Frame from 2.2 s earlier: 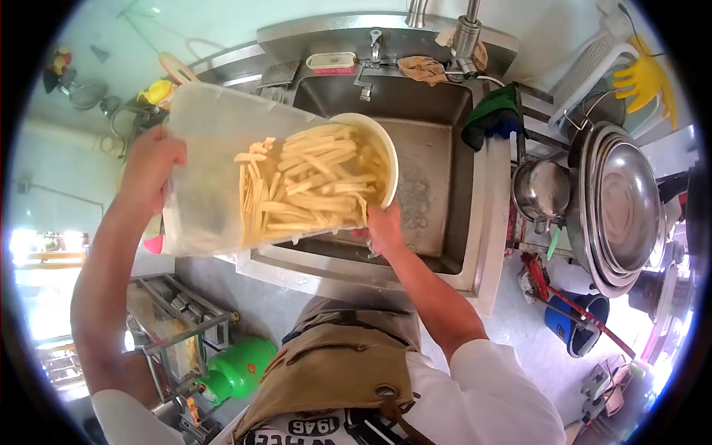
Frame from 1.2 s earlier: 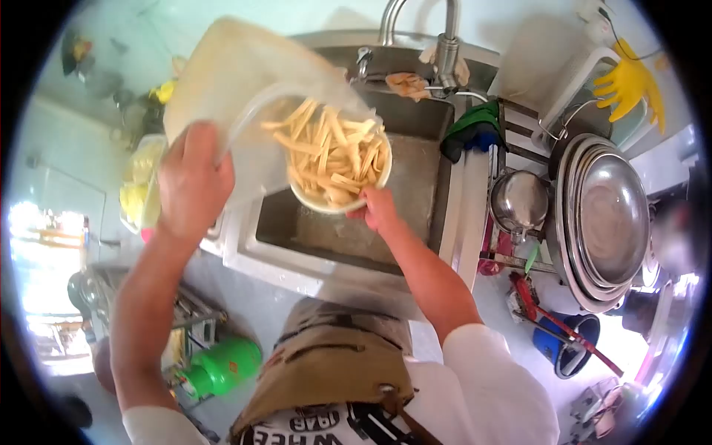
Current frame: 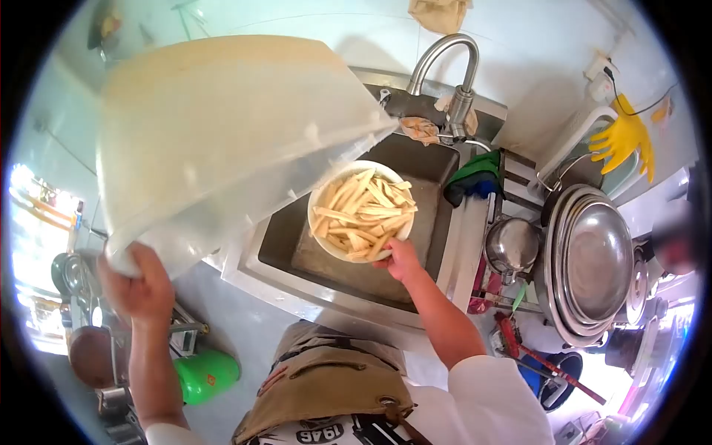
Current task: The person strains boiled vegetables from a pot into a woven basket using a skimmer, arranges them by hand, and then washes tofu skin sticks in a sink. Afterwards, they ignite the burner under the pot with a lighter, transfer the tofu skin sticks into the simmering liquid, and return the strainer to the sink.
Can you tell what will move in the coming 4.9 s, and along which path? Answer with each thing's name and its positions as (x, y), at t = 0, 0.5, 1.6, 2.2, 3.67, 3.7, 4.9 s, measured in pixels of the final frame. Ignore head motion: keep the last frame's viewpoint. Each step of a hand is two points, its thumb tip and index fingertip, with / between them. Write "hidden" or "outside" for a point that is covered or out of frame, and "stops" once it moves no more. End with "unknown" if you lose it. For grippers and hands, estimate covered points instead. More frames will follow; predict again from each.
translucent plastic bin: (228, 139) (201, 167) (81, 271) (140, 282) hidden hidden hidden
round white plastic colander: (360, 211) (366, 212) (372, 249) stops
pale tofu skin sticks: (363, 212) (368, 216) (371, 251) stops
translucent hose with red stripe: hidden hidden hidden (142, 116) (142, 116) (142, 116) (181, 59)
small tap valve handle: hidden hidden hidden hidden (147, 137) (147, 137) (223, 105)
left hand: (137, 237)/(125, 221) (134, 247)/(129, 247) (101, 302)/(94, 302) (105, 312)/(98, 313) (150, 318)/(155, 315) (144, 311)/(149, 308) (228, 115)/(226, 104)
right hand: (384, 241)/(379, 235) (384, 242)/(379, 239) (196, 241)/(213, 208) (152, 264)/(155, 265) (138, 272)/(145, 274) (134, 268)/(142, 270) (211, 73)/(219, 77)

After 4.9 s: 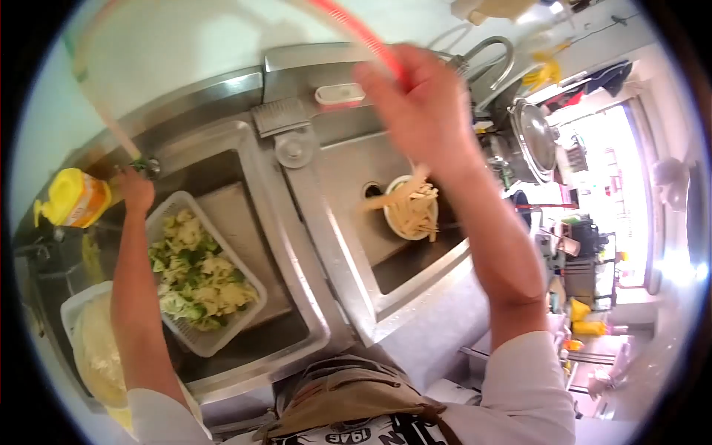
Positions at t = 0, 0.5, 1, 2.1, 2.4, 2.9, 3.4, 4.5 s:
round white plastic colander: (411, 207) (411, 207) (411, 207) (404, 206) (405, 202) (409, 197) (388, 204) (394, 210)
pale tofu skin sticks: (413, 209) (413, 209) (413, 209) (411, 205) (413, 200) (413, 195) (390, 203) (402, 209)
translucent hose with red stripe: (323, 9) (315, 48) (393, 109) (448, 166) (466, 157) (464, 165) (465, 154) (443, 144)
small tap valve handle: (139, 168) (140, 167) (398, 134) stops
left hand: (141, 180)/(126, 166) (132, 174)/(126, 156) (430, 185)/(413, 170) (457, 171)/(460, 192) (471, 164)/(474, 185) (460, 172)/(462, 190) (471, 157)/(472, 175) (480, 159)/(484, 178)
right hand: (364, 74)/(384, 85) (428, 107)/(436, 101) (431, 167)/(434, 162) (434, 214)/(427, 211) (437, 211)/(429, 207) (437, 209)/(430, 210) (416, 224)/(412, 222) (428, 222)/(422, 220)

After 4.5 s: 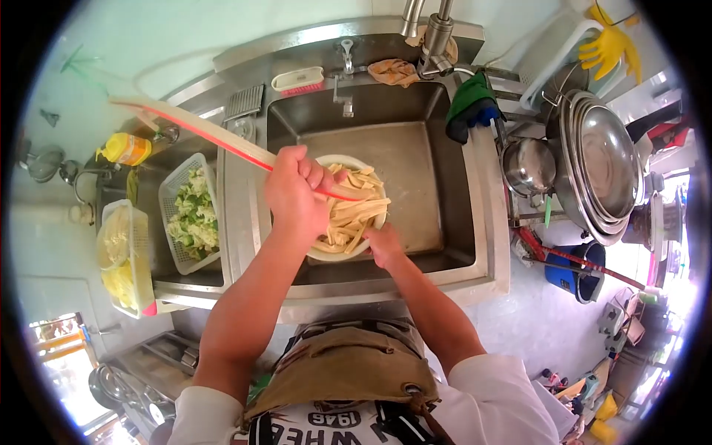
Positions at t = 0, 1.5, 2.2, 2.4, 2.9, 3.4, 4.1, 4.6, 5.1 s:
round white plastic colander: (339, 208) (332, 204) (276, 291) (269, 294) (267, 288) (265, 293) (263, 315) (263, 315) hidden
pale tofu skin sticks: (349, 209) (337, 204) (279, 292) (272, 293) (270, 287) (267, 292) (262, 315) (262, 315) hidden
translucent hose with red stripe: (217, 135) (229, 87) stops
left hand: (297, 150)/(293, 179) (155, 121)/(160, 122) (180, 289)/(186, 287) (211, 356)/(215, 350) (284, 417)/(286, 415) (319, 444)/(319, 441) (320, 442)/(321, 439) outside outside
right hand: (364, 234)/(364, 229) (337, 248)/(349, 232) (295, 315)/(296, 302) (290, 321)/(292, 312) (378, 283)/(382, 268) (297, 303)/(300, 298) (359, 304)/(370, 285) (346, 417)/(348, 402) outside/(317, 444)

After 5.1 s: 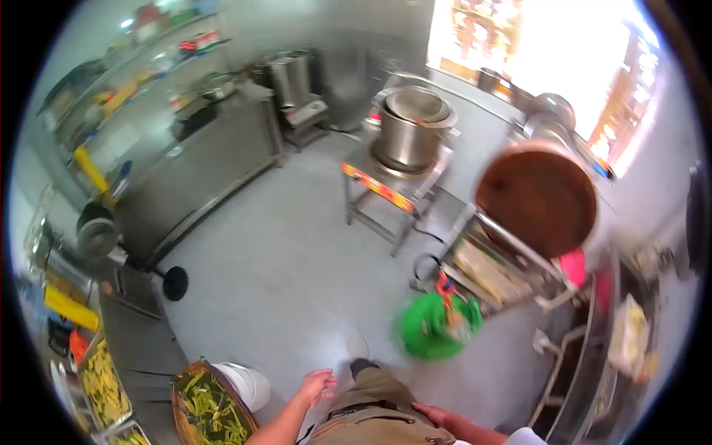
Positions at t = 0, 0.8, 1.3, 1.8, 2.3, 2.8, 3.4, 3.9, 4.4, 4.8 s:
long gas lighter with black grip: hidden hidden hidden hidden hidden hidden (349, 109) (350, 117) (351, 121) (323, 121)
left hand: (330, 378)/(335, 380) (230, 184)/(232, 187) (229, 77)/(224, 80) (232, 38)/(231, 36) (241, 42)/(241, 41) (256, 43)/(258, 42) (335, 102)/(341, 108) (339, 115)/(346, 119) (344, 122)/(351, 124) (311, 118)/(319, 123)
right hand: (413, 406)/(406, 414) (316, 194)/(321, 202) (298, 147)/(301, 161) (285, 142)/(285, 151) (273, 126)/(268, 138) (316, 156)/(312, 165) (357, 172)/(356, 175) (356, 176)/(362, 180) (357, 180)/(360, 183) (356, 166)/(357, 167)

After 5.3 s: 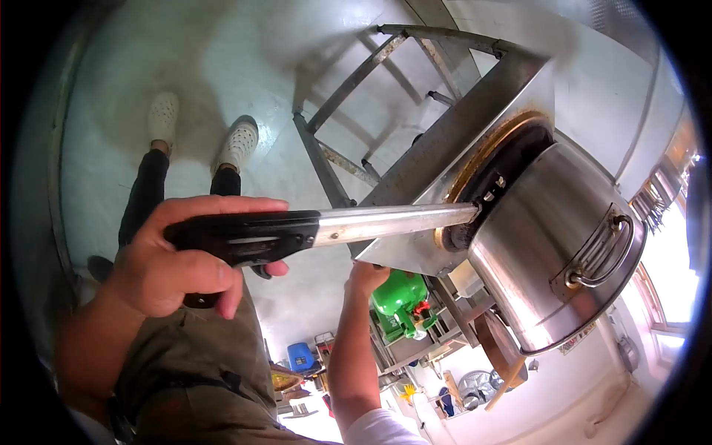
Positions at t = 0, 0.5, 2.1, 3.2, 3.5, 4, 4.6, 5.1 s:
long gas lighter with black grip: (317, 229) (379, 211) hidden hidden hidden hidden hidden hidden
burner gas control knob: (376, 268) (369, 268) hidden (369, 242) (369, 242) (369, 242) hidden hidden
left hand: (220, 278)/(275, 210) (308, 254)/(354, 196) unknown
right hand: (368, 248)/(381, 242) (369, 261)/(371, 236) (84, 310)/(94, 252) (59, 324)/(78, 320) (97, 397)/(94, 364) (231, 419)/(221, 397) (267, 393)/(251, 382) (368, 385)/(359, 379)

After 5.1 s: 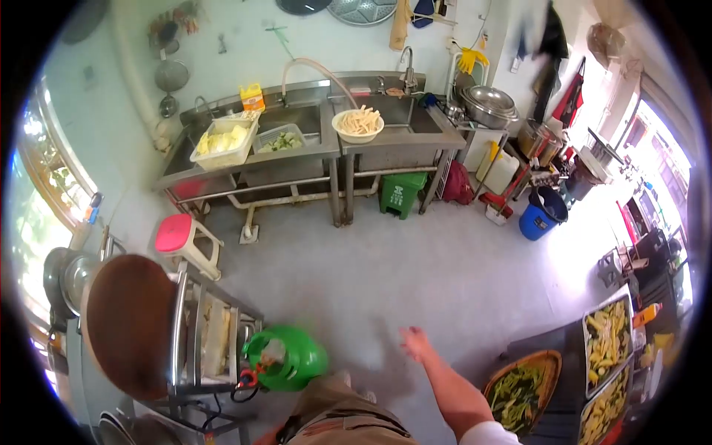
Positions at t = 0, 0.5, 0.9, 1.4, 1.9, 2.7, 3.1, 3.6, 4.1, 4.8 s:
round white plastic colander: (357, 126) (357, 126) (357, 124) (367, 104) (370, 95) (377, 102) (380, 94) (358, 113) (71, 280) hidden
pale tofu skin sticks: (359, 121) (359, 121) (359, 121) (371, 97) (374, 89) (380, 97) (382, 87) (359, 107) (58, 262) hidden
left hand: (285, 421)/(286, 420) (294, 292)/(297, 294) (345, 293)/(338, 304) (403, 313)/(402, 318) (408, 286)/(405, 292) (424, 289)/(424, 293) (419, 327)/(421, 327) (420, 370)/(423, 367) outside unknown
right hand: (400, 330)/(411, 329) (376, 164)/(373, 169) (366, 133)/(364, 133) (384, 103)/(379, 107) (389, 94)/(384, 98) (392, 105)/(388, 107) (392, 98)/(388, 100) (375, 130)/(368, 122) (100, 270)/(92, 275) unknown

